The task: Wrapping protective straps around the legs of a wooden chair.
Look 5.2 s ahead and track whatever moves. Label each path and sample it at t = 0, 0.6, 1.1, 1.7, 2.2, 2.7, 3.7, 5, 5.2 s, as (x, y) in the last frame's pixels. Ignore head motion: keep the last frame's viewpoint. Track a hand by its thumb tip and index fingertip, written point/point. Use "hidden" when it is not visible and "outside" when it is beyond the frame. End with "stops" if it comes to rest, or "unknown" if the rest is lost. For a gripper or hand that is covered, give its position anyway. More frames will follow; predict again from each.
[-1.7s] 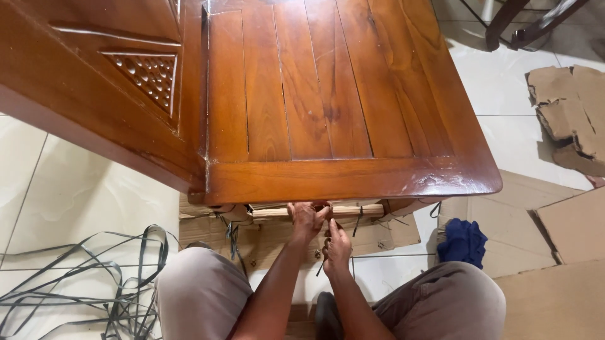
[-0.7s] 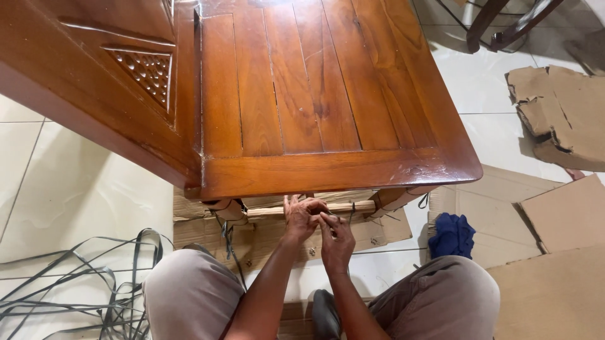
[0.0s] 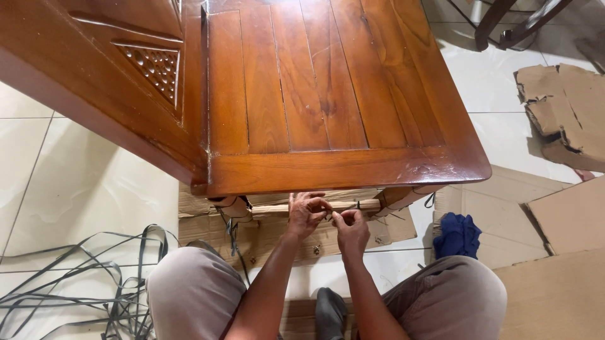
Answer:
left hand: (330, 213)/(331, 208) (332, 212)/(331, 205) (329, 217)/(330, 213) (318, 198)/(314, 198) (316, 190)/(312, 194) (313, 191)/(310, 195) (323, 189)/(315, 202) (325, 209)/(327, 206) (325, 210)/(326, 207)
right hand: (334, 214)/(341, 215) (333, 221)/(331, 216) (335, 218)/(332, 212) (332, 225)/(328, 218) (334, 226)/(329, 222) (334, 229)/(328, 224) (328, 227)/(324, 220) (328, 208)/(327, 209) (330, 207)/(334, 207)

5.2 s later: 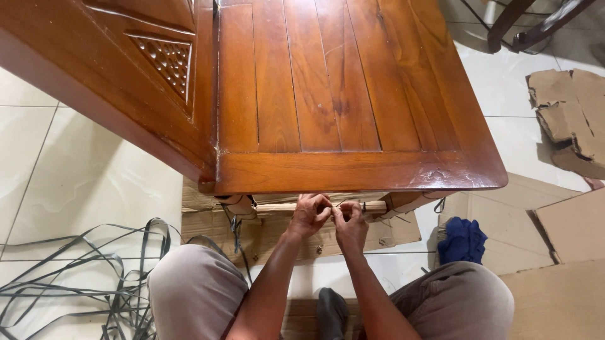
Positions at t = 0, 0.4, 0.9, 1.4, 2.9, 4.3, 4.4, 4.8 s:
short black plastic strap: (336, 205) (332, 206) (331, 208) (331, 208) (330, 212) (331, 217) (325, 215) (325, 215)
left hand: (330, 210)/(331, 207) (330, 210)/(331, 207) (328, 210)/(331, 206) (328, 209)/(328, 206) (326, 206)/(327, 204) (325, 207)/(329, 198) (332, 215)/(331, 198) (328, 215)/(329, 189)
right hand: (335, 208)/(339, 208) (334, 209)/(333, 207) (332, 213)/(331, 210) (333, 212)/(330, 210) (333, 220)/(332, 222) (322, 240)/(322, 252) (321, 241)/(322, 251) (318, 248)/(320, 255)

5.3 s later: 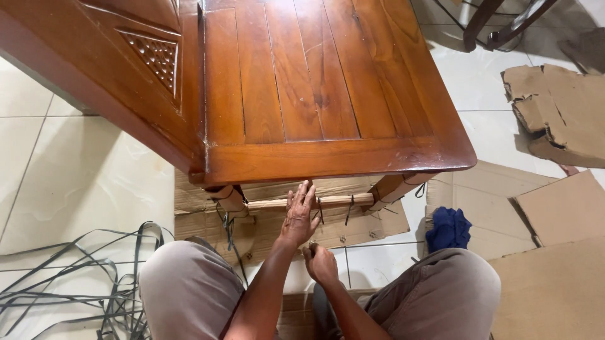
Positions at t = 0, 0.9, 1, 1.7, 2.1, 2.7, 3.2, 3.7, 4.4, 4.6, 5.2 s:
short black plastic strap: hidden hidden hidden hidden hidden (121, 320) (125, 311) (188, 273) (203, 266) (212, 256) (271, 250)
left hand: (314, 219)/(314, 186) (259, 251)/(257, 257) (250, 257)/(250, 262) (188, 276)/(176, 272) (163, 291)/(156, 285) (151, 312)/(136, 318) (146, 307)/(130, 311) (185, 271)/(177, 264) (203, 259)/(196, 254) (201, 254)/(195, 249) (249, 224)/(252, 208)
right hand: (303, 247)/(309, 253) (250, 286)/(255, 285) (245, 290)/(250, 288) (226, 293)/(232, 291) (225, 294)/(232, 292) (211, 307)/(218, 305) (211, 307)/(218, 305) (207, 272)/(208, 273) (208, 268)/(210, 271) (225, 261)/(228, 264) (277, 239)/(276, 243)

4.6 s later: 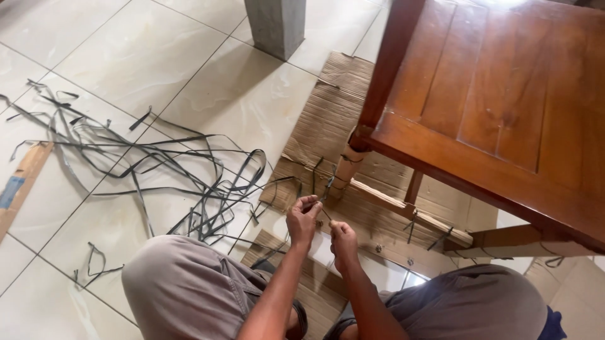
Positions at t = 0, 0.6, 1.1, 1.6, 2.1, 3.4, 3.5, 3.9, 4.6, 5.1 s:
short black plastic strap: (325, 212) (365, 238) (373, 210) (374, 200) (372, 199) (378, 200) (381, 195) stops
left hand: (321, 206)/(317, 199) (369, 205)/(381, 193) (374, 200)/(376, 196) (369, 199)/(377, 191) (376, 187)/(376, 186) (381, 202)/(381, 200) (384, 200)/(382, 199) (379, 197)/(381, 196) (381, 196)/(388, 193) (380, 195)/(385, 192)
right hand: (332, 223)/(332, 227) (374, 232)/(372, 234) (374, 213)/(375, 213) (383, 191)/(377, 197) (377, 193)/(374, 202) (376, 201)/(379, 201) (379, 202)/(381, 200) (384, 201)/(388, 201) stops

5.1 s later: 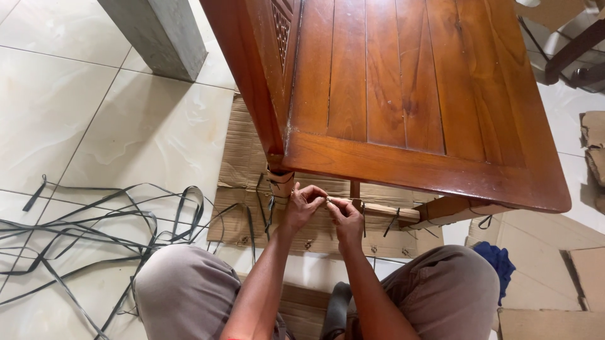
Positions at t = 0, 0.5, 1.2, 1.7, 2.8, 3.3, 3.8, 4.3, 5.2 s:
left hand: (323, 200)/(327, 196) (317, 189)/(317, 189) (313, 187)/(314, 188) (313, 184)/(316, 186) (313, 181)/(315, 184) (320, 187)/(321, 187) (322, 186)/(323, 185) (320, 199)/(322, 191) (321, 200)/(321, 189)
right hand: (328, 205)/(331, 200) (324, 219)/(323, 214) (324, 227)/(320, 222) (325, 227)/(321, 223) (322, 215)/(320, 212) (329, 202)/(327, 198) stops

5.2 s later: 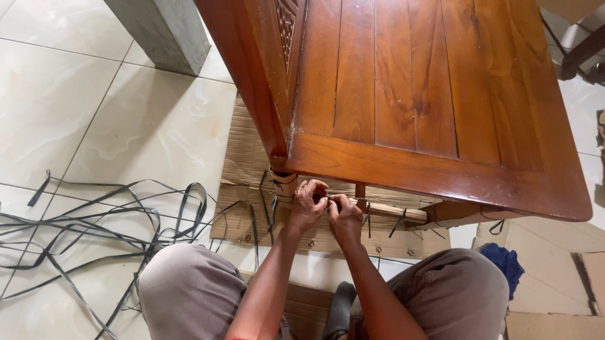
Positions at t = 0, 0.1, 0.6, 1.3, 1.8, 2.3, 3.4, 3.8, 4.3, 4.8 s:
short black plastic strap: (328, 198) (328, 198) (328, 201) (329, 199) (329, 200) (329, 199) (326, 208) stops
right hand: (331, 203)/(331, 201) (331, 203)/(331, 201) (331, 201)/(329, 199) (333, 199)/(330, 198) (334, 198)/(331, 197) (333, 199)/(330, 197) (329, 218)/(326, 222) (326, 222)/(324, 227) (327, 226)/(323, 221) (325, 230)/(321, 227)

